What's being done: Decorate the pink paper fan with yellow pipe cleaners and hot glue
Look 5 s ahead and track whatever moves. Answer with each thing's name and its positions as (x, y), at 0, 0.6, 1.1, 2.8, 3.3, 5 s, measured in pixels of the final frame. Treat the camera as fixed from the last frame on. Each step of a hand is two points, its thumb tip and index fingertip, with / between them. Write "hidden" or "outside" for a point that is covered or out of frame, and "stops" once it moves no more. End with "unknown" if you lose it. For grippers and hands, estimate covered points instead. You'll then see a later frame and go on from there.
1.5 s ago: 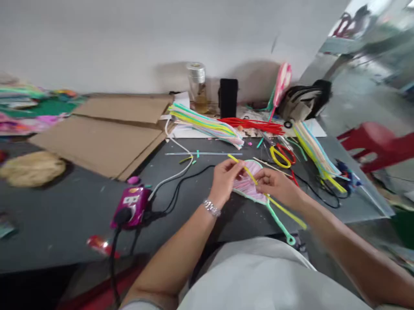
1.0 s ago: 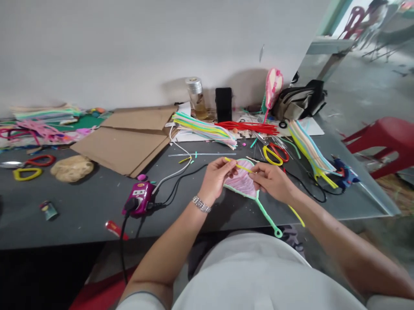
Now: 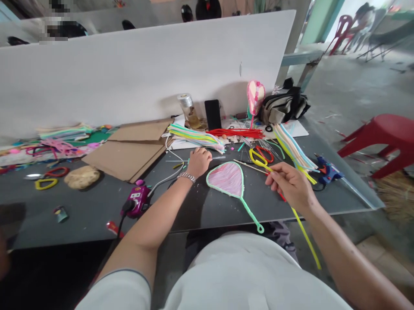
yellow pipe cleaner: (298, 218) (279, 214) (270, 213) (229, 187) (229, 188) (234, 185)
translucent hot glue stick: (197, 159) (237, 162) (233, 174) (205, 166) (205, 167) (209, 167)
left hand: (211, 158)/(211, 160) (241, 169)/(235, 170) (238, 175)/(235, 179) (205, 168)/(203, 169) (204, 170)/(203, 171) (211, 168)/(208, 170)
right hand: (269, 172)/(268, 174) (252, 174)/(254, 180) (240, 183)/(243, 187) unknown

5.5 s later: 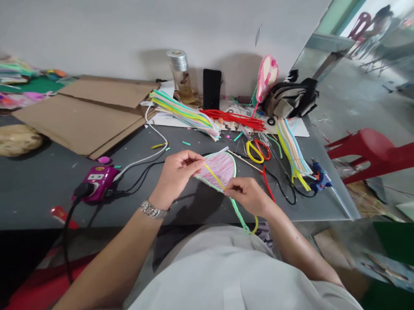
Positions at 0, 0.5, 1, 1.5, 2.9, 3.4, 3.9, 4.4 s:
yellow pipe cleaner: (220, 183) (218, 174) (222, 174) (222, 182) (233, 167) (231, 166) (233, 171) (229, 170)
translucent hot glue stick: (204, 159) (208, 156) (184, 146) (188, 149) (199, 135) (197, 137) (191, 144) (209, 154)
pink paper fan with green handle: (219, 171) (219, 171) (219, 171) (219, 171) (217, 165) (220, 164) (226, 159) (216, 172)
left hand: (207, 162)/(204, 162) (208, 160)/(205, 160) (187, 150)/(182, 150) (189, 152)/(185, 152) (204, 133)/(198, 139) (201, 135)/(196, 140) (196, 143)/(192, 144) (211, 155)/(208, 157)
right hand: (224, 191)/(227, 196) (217, 181)/(219, 185) (233, 186)/(235, 190) (233, 197)/(237, 199) (238, 192)/(241, 199) (238, 194)/(242, 200) (246, 186)/(251, 194) (236, 177)/(234, 172)

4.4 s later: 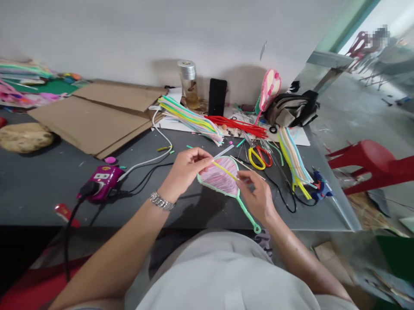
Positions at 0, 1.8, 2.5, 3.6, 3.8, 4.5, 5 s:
yellow pipe cleaner: (232, 176) (224, 193) (231, 194) (236, 183) (218, 182) (222, 182) (224, 180)
translucent hot glue stick: (213, 159) (197, 169) (215, 177) (208, 190) (215, 193) (219, 189) (224, 189)
left hand: (215, 160)/(212, 162) (201, 174)/(200, 168) (221, 183)/(216, 176) (218, 185)/(215, 180) (222, 190)/(218, 187) (221, 188)/(219, 192) (229, 187)/(226, 191)

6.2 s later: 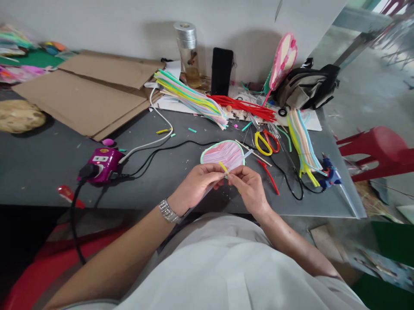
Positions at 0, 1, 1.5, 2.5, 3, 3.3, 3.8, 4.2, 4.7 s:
yellow pipe cleaner: (224, 168) (221, 170) (218, 172) (269, 203) (272, 172) (263, 163) (211, 185) (207, 180) (203, 173)
translucent hot glue stick: (222, 179) (221, 179) (220, 179) (218, 179) (208, 191) (208, 193) (206, 185) (205, 181) (199, 179)
left hand: (229, 176)/(227, 179) (228, 177)/(224, 178) (227, 178)/(221, 182) (223, 177)/(221, 182) (217, 188)/(218, 192) (217, 193)/(215, 197) (208, 186)/(210, 188) (204, 180)/(205, 182) (197, 174)/(200, 176)
right hand: (227, 175)/(229, 179) (223, 177)/(227, 181) (221, 180)/(224, 183) (229, 183)/(225, 187) (227, 180)/(225, 185) (225, 184)/(225, 187) (214, 183)/(217, 181) (207, 182)/(209, 180) (209, 185)/(203, 183)

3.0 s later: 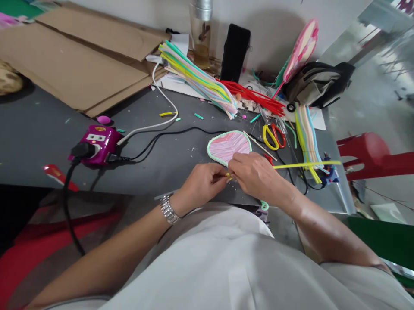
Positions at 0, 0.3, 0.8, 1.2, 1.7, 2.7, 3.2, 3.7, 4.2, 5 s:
yellow pipe cleaner: (285, 166) (277, 157) (224, 174) (221, 169) (217, 162) (220, 169) (220, 169) (218, 171) (219, 177) (200, 160)
translucent hot glue stick: (217, 181) (217, 183) (220, 175) (219, 170) (215, 168) (211, 168) (211, 171) (207, 173) (197, 176) (195, 161)
left hand: (226, 178)/(226, 183) (226, 184)/(224, 188) (221, 175)/(224, 178) (219, 169)/(219, 172) (212, 162)/(215, 165) (210, 163)/(219, 166) (218, 167)/(221, 167) (215, 170)/(219, 170) (214, 176)/(216, 179) (195, 159)/(199, 163)
right hand: (237, 171)/(234, 176) (235, 175)/(235, 178) (229, 173)/(229, 172) (221, 171)/(222, 170) (222, 174)/(215, 172) (225, 175)/(220, 179) (228, 178)/(223, 181) (227, 177)/(223, 185) (227, 171)/(225, 179) (199, 169)/(213, 169)

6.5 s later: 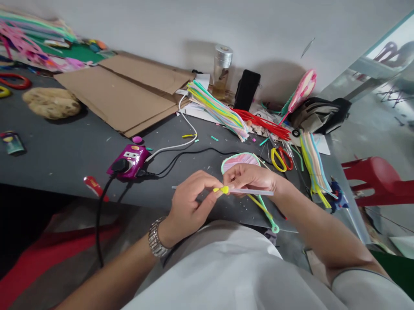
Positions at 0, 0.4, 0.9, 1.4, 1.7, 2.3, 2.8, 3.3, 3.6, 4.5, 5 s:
yellow pipe cleaner: (224, 189) (214, 172) (219, 181) (230, 205) (226, 196) (215, 174) (222, 194) (229, 208) (229, 204) (227, 209) (226, 209)
translucent hot glue stick: (223, 189) (214, 173) (199, 184) (223, 204) (226, 196) (207, 177) (213, 194) (224, 206) (224, 203) (230, 210) (231, 211)
left hand: (219, 189)/(223, 192) (210, 173)/(212, 173) (207, 185)/(214, 186) (223, 203)/(229, 205) (220, 196)/(225, 199) (206, 177)/(209, 178) (214, 196)/(217, 198) (220, 203)/(224, 207) (218, 200)/(223, 206) (224, 207)/(220, 199) (225, 210)/(204, 201)
right hand: (227, 191)/(229, 191) (218, 179)/(219, 182) (233, 180)/(231, 192) (235, 205)/(237, 201) (234, 196)/(235, 194) (229, 184)/(223, 189) (228, 192)/(231, 198) (233, 206)/(236, 203) (235, 205)/(234, 203) (232, 210)/(229, 206) (230, 210)/(220, 192)

